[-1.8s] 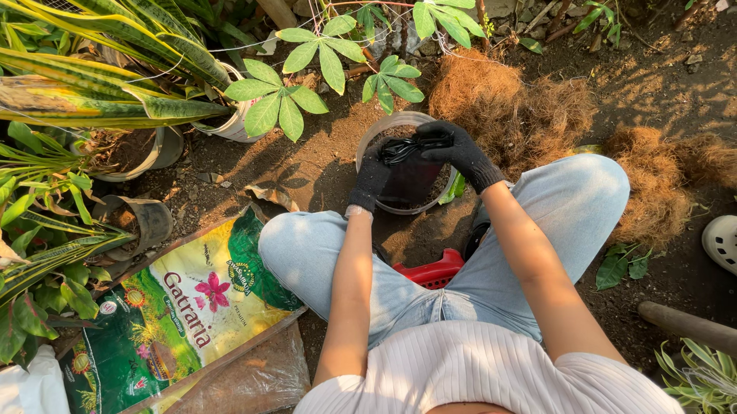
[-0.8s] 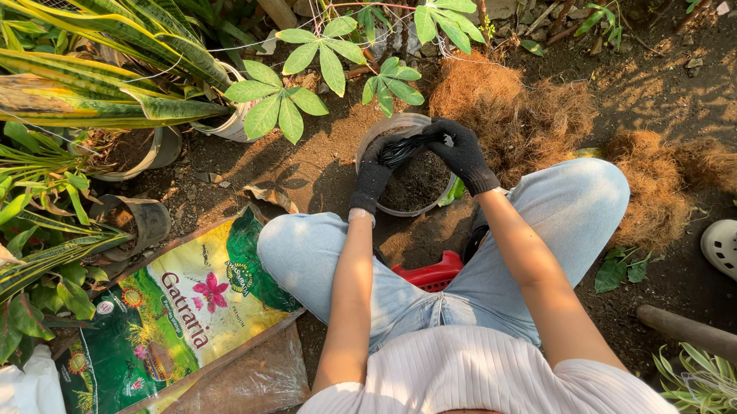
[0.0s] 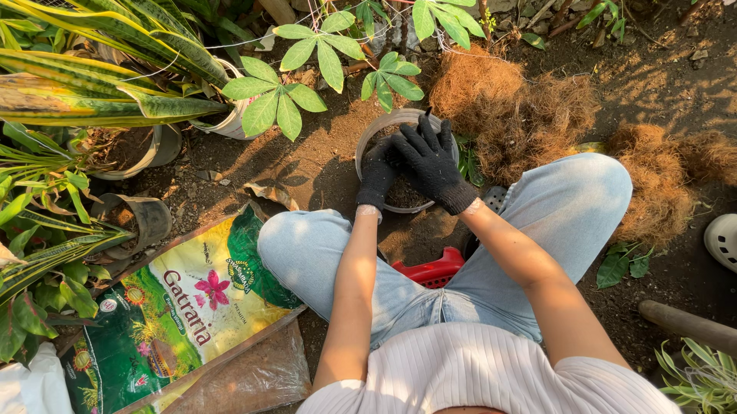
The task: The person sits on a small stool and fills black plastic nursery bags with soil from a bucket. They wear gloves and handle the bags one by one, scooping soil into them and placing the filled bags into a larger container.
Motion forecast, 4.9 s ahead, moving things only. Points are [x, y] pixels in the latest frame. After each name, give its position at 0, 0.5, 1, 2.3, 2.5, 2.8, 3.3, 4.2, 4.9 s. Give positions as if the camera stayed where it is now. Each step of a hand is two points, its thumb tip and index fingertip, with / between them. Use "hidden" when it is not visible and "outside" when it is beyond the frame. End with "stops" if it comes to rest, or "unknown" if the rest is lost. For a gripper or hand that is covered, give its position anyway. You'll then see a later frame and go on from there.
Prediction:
stack of folded black nursery bags: [398, 154] [401, 155] [402, 144] [420, 130] [473, 102] [483, 103] [453, 111] [442, 121] [441, 125]
left hand: [398, 156]/[401, 138] [402, 156]/[405, 140] [358, 135]/[359, 125] [399, 143]/[402, 141] [375, 148]/[356, 140] [369, 178]/[361, 173] [364, 175]/[353, 182] [369, 164]/[339, 162] [367, 164]/[336, 162]
right hand: [403, 167]/[395, 135] [414, 157]/[407, 130] [446, 129]/[432, 105] [443, 132]/[445, 124] [487, 113]/[493, 108] [494, 120]/[497, 113] [458, 129]/[461, 126] [446, 152]/[458, 133] [454, 140]/[457, 132]

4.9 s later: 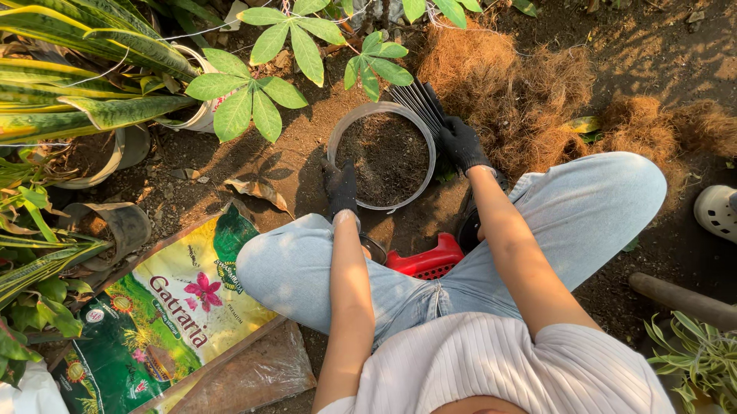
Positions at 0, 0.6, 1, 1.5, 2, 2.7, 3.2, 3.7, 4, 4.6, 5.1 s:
stack of folded black nursery bags: [426, 113] [430, 111] [396, 169] stops
single black plastic nursery bag: hidden hidden [395, 94] [350, 145] [387, 144] [399, 152] [369, 152] [378, 161] [378, 159] [397, 151] [389, 152]
translucent bucket of soil: [381, 156] [366, 178] stops
left hand: [351, 159]/[318, 158] [345, 153]/[306, 148] [376, 165]/[372, 144] [377, 177]/[373, 154] [384, 200]/[386, 145] [394, 193]/[398, 155] [391, 180]/[364, 143] [400, 183]/[379, 150] [395, 179]/[381, 149] [347, 172]/[349, 141] [331, 165]/[326, 138]
right hand: [441, 129]/[444, 119] [461, 105]/[460, 104] [445, 150]/[443, 136] [423, 164]/[399, 134] [422, 155]/[397, 136] [414, 163]/[405, 154] [392, 197]/[381, 159] [395, 184]/[381, 162] [395, 194]/[382, 162] [444, 127]/[435, 138] [440, 140]/[427, 122]

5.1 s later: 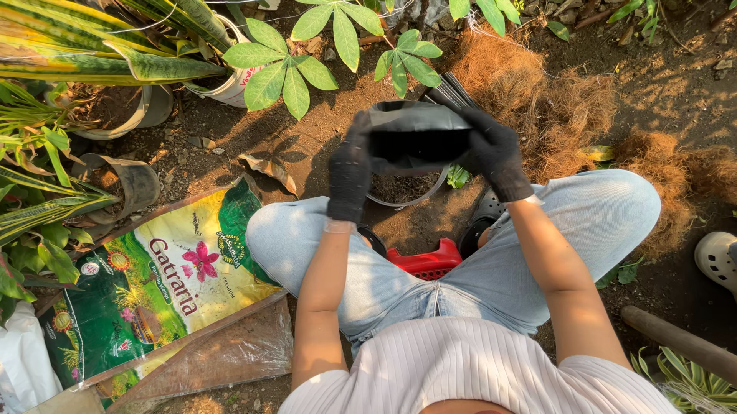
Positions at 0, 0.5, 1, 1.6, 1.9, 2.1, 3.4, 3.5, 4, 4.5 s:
single black plastic nursery bag: [419, 136] [401, 139] [436, 137] [437, 179] [476, 191] [478, 186] [473, 165] [470, 172] [454, 169] [453, 183]
left hand: [359, 140]/[359, 113] [382, 147]/[378, 122] [453, 201]/[464, 173] [378, 139]/[376, 113] [425, 169]/[433, 140] [425, 167]/[426, 131] [405, 155]/[406, 121] [407, 158]/[408, 121] [401, 168]/[403, 151] [388, 153]/[415, 145]
right hand: [472, 131]/[462, 110] [417, 189]/[413, 180] [425, 169]/[424, 166] [409, 186]/[397, 185] [430, 181]/[417, 179] [426, 178]/[412, 175] [429, 165]/[410, 145] [426, 169]/[407, 149] [427, 184]/[409, 162] [438, 177]/[427, 153]

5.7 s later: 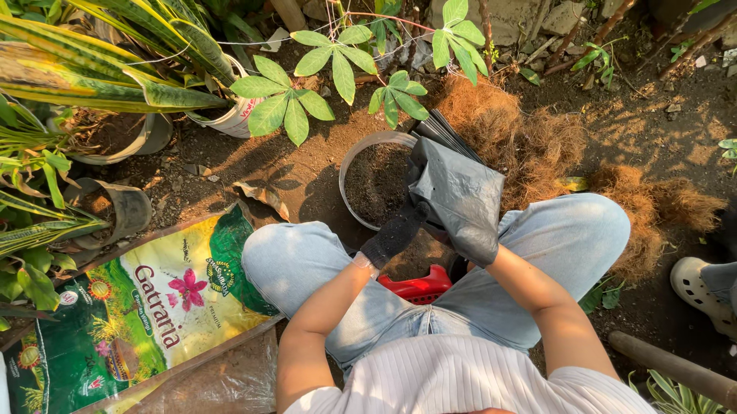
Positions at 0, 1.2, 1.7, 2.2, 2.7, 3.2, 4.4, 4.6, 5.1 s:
single black plastic nursery bag: [457, 198] [452, 194] [461, 182] [459, 187] [464, 184] [463, 180] [457, 185] [455, 183] [461, 194]
left hand: [424, 211]/[421, 191] [422, 208]/[416, 182] [415, 191]/[415, 173] [410, 180]/[418, 172] [411, 171]/[413, 148] [369, 210]/[357, 178] [414, 181]/[416, 164] [414, 182]/[415, 165] [418, 194]/[418, 190]
right hand: [435, 209]/[438, 179] [420, 204]/[414, 180] [423, 188]/[421, 170] [420, 176]/[420, 158] [433, 167]/[436, 137] [445, 179]/[426, 168] stops

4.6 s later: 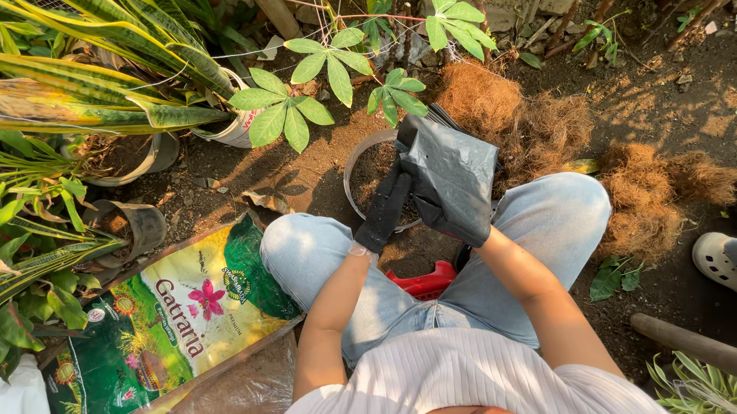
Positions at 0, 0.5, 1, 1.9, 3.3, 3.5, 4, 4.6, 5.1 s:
single black plastic nursery bag: [449, 177] [457, 187] [451, 176] [409, 139] [426, 139] [430, 146] [446, 153] [439, 165] [459, 165]
left hand: [408, 179]/[408, 161] [415, 189]/[415, 185] [421, 187]/[421, 156] [354, 163]/[350, 143] [363, 164]/[363, 145] [370, 167]/[371, 147] [386, 163]/[379, 143] [372, 167]/[372, 141] [403, 167]/[391, 148]
right hand: [440, 169]/[416, 166] [438, 171]/[418, 165] [456, 153]/[434, 144] [437, 155]/[421, 146] [493, 139]/[459, 132] [478, 138]/[456, 138] [478, 151]/[469, 145] stops

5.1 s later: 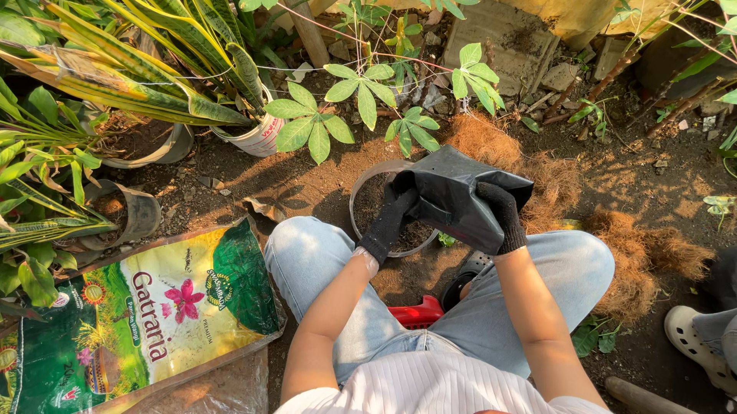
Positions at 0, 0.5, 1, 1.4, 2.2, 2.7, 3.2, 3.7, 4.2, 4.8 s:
single black plastic nursery bag: [464, 197] [444, 180] [420, 165] [421, 184] [418, 190] [443, 200] [431, 183] [419, 162] [435, 182] [460, 219]
left hand: [412, 191]/[401, 173] [396, 193]/[372, 163] [384, 184]/[356, 153] [397, 202]/[409, 164] [398, 179]/[391, 157] [425, 206]/[406, 171] [387, 182]/[382, 160] [358, 180]/[365, 173] [366, 188]/[373, 180] [384, 178]/[416, 179]
right hand: [484, 188]/[477, 184] [502, 171]/[481, 165] [489, 166]/[513, 145] [435, 196]/[441, 164] [431, 199]/[427, 187] [430, 201]/[430, 187] [448, 197]/[448, 179] [514, 165]/[505, 155] [490, 179]/[474, 171] [488, 201]/[466, 191]

